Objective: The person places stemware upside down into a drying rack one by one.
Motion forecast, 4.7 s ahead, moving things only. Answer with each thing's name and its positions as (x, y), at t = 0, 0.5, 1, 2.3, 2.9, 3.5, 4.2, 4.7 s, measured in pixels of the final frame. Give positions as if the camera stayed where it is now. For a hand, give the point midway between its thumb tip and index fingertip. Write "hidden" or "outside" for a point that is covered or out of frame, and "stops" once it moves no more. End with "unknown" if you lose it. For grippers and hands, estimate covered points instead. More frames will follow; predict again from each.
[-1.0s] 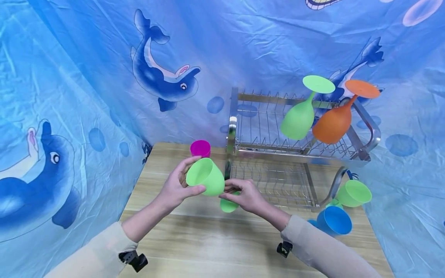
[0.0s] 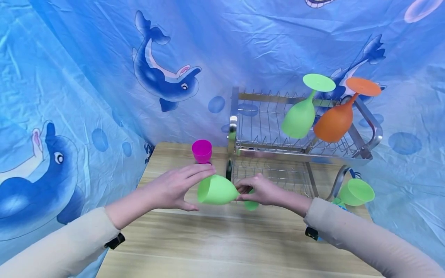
green plastic goblet: (222, 191) (222, 192) (222, 190) (234, 189) (234, 190) (237, 192) (259, 179) (278, 112)
left hand: (202, 194) (204, 196) (200, 195) (216, 199) (217, 200) (217, 199) (222, 134) (229, 122)
right hand: (231, 198) (231, 198) (229, 191) (238, 188) (236, 187) (237, 188) (258, 173) (274, 108)

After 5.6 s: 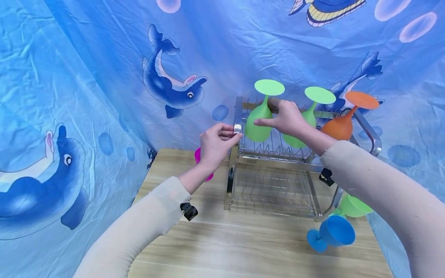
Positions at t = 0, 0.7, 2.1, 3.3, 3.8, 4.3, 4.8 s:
magenta plastic goblet: (200, 159) (200, 159) (200, 159) (209, 156) (207, 156) (203, 156) (197, 161)
left hand: (235, 132) (235, 132) (205, 137) (199, 154) (201, 155) (199, 154) (192, 160)
right hand: (257, 116) (257, 115) (291, 172) (263, 205) (256, 206) (253, 206) (250, 205)

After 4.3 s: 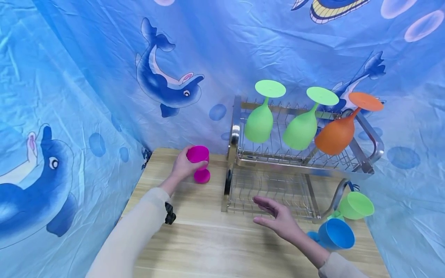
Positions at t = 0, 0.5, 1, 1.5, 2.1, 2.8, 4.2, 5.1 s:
magenta plastic goblet: (200, 161) (192, 169) (198, 185) (205, 189) (208, 191) (210, 193) (221, 201) (219, 200)
left hand: (195, 154) (188, 162) (193, 177) (198, 179) (202, 182) (203, 186) (204, 206) (204, 205)
right hand: (252, 210) (248, 209) (231, 209) (218, 207) (214, 206) (216, 207) (232, 207) (229, 205)

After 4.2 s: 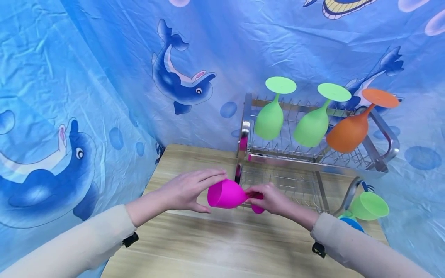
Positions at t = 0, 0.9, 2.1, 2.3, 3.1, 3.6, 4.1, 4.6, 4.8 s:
magenta plastic goblet: (230, 195) (228, 194) (233, 198) (236, 199) (241, 200) (243, 201) (246, 200) (248, 200) (257, 201)
left hand: (214, 198) (214, 198) (215, 206) (219, 207) (226, 209) (229, 210) (234, 208) (231, 208) (230, 204)
right hand: (241, 201) (239, 199) (239, 221) (244, 210) (243, 196) (244, 196) (247, 194) (248, 194) (258, 195)

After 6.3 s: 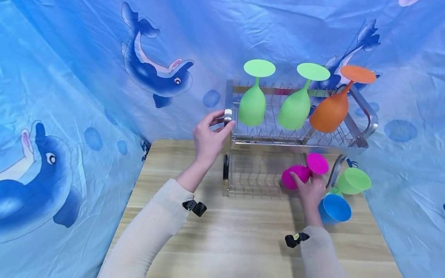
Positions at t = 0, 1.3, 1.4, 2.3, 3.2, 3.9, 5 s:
blue plastic goblet: (333, 209) (333, 209) (333, 209) (333, 209) (333, 209) (327, 207) (277, 194)
left hand: (227, 116) (226, 113) (226, 113) (226, 115) (215, 122) (195, 140) (213, 193)
right hand: (299, 172) (298, 169) (297, 169) (292, 196) (341, 202) (336, 207) (284, 191)

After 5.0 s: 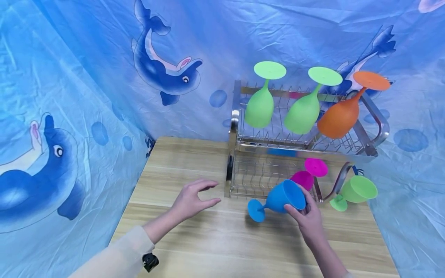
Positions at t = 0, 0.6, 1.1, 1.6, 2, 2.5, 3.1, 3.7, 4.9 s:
blue plastic goblet: (282, 198) (260, 193) (256, 191) (254, 191) (243, 195) (237, 195) (235, 195) (238, 192) (224, 186)
left hand: (215, 194) (234, 201) (238, 199) (236, 200) (225, 202) (219, 201) (217, 199) (216, 187) (192, 193)
right hand: (289, 196) (268, 190) (264, 187) (262, 186) (263, 191) (252, 194) (246, 195) (249, 192) (235, 192)

